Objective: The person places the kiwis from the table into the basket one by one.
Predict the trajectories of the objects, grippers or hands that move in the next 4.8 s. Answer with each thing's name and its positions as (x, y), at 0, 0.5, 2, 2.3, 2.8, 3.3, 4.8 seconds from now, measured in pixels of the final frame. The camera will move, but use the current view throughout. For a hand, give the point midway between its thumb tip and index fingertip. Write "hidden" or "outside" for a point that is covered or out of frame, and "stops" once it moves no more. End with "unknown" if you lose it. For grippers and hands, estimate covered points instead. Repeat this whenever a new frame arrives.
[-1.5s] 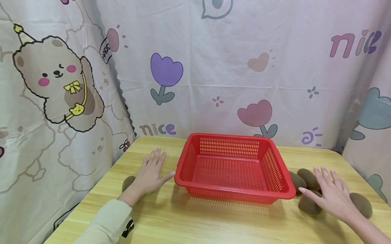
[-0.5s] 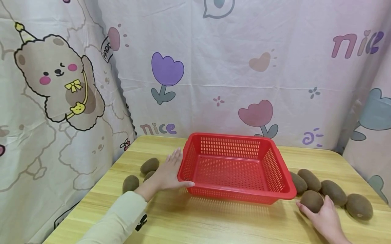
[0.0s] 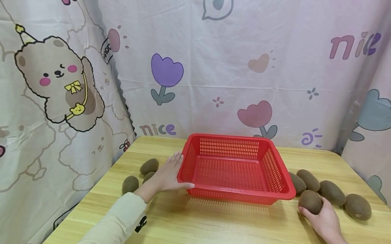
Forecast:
brown kiwi: (310, 202) (311, 201) (296, 164) (277, 164) (252, 170) (245, 184) (249, 187)
right hand: (312, 205) (312, 205) (295, 166) (275, 166) (249, 174) (243, 189) (289, 160)

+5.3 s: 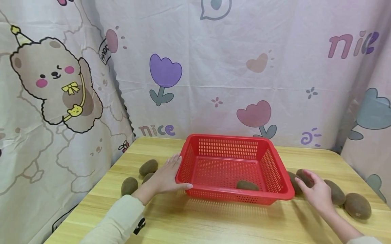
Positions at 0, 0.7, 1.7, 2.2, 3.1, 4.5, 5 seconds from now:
brown kiwi: (295, 184) (296, 182) (294, 176) (295, 161) (254, 156) (252, 176) (252, 176)
right hand: (298, 176) (294, 183) (294, 179) (295, 162) (254, 158) (259, 160) (281, 162)

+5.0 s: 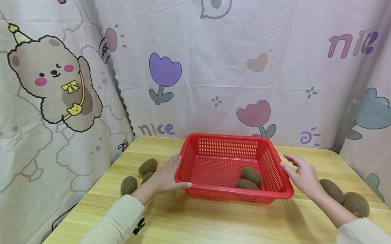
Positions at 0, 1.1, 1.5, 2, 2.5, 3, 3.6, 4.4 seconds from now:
brown kiwi: hidden (304, 175) (300, 175) (301, 174) (302, 175) (301, 175) (301, 156) (272, 150)
right hand: (280, 162) (302, 174) (298, 175) (299, 176) (302, 177) (302, 175) (300, 156) (270, 149)

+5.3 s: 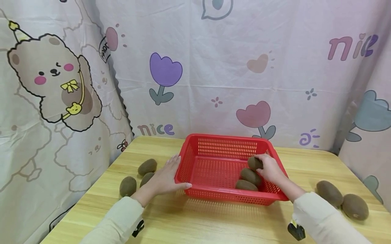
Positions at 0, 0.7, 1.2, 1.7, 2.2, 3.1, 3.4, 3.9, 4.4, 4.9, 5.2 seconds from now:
brown kiwi: (329, 193) (329, 193) (329, 193) (329, 193) (329, 193) (324, 189) (320, 184) (316, 175) (309, 165) (294, 162) (283, 162)
right hand: (254, 164) (273, 157) (293, 167) (312, 175) (322, 181) (323, 187) (318, 181) (313, 173) (306, 163) (291, 161) (278, 161)

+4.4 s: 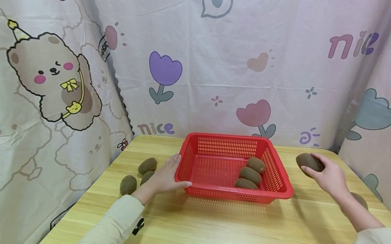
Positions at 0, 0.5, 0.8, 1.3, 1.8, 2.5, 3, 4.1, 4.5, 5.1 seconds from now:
brown kiwi: (309, 164) (294, 160) (283, 161) (260, 161) (239, 166) (223, 179) (223, 185) stops
right hand: (306, 162) (290, 159) (278, 159) (254, 159) (233, 164) (217, 180) (218, 178) (270, 163) (288, 166) (317, 175)

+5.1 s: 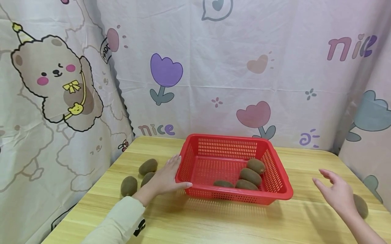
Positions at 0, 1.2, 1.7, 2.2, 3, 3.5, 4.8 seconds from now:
brown kiwi: (359, 206) hidden (354, 204) (347, 198) (322, 178) (308, 167) (249, 157)

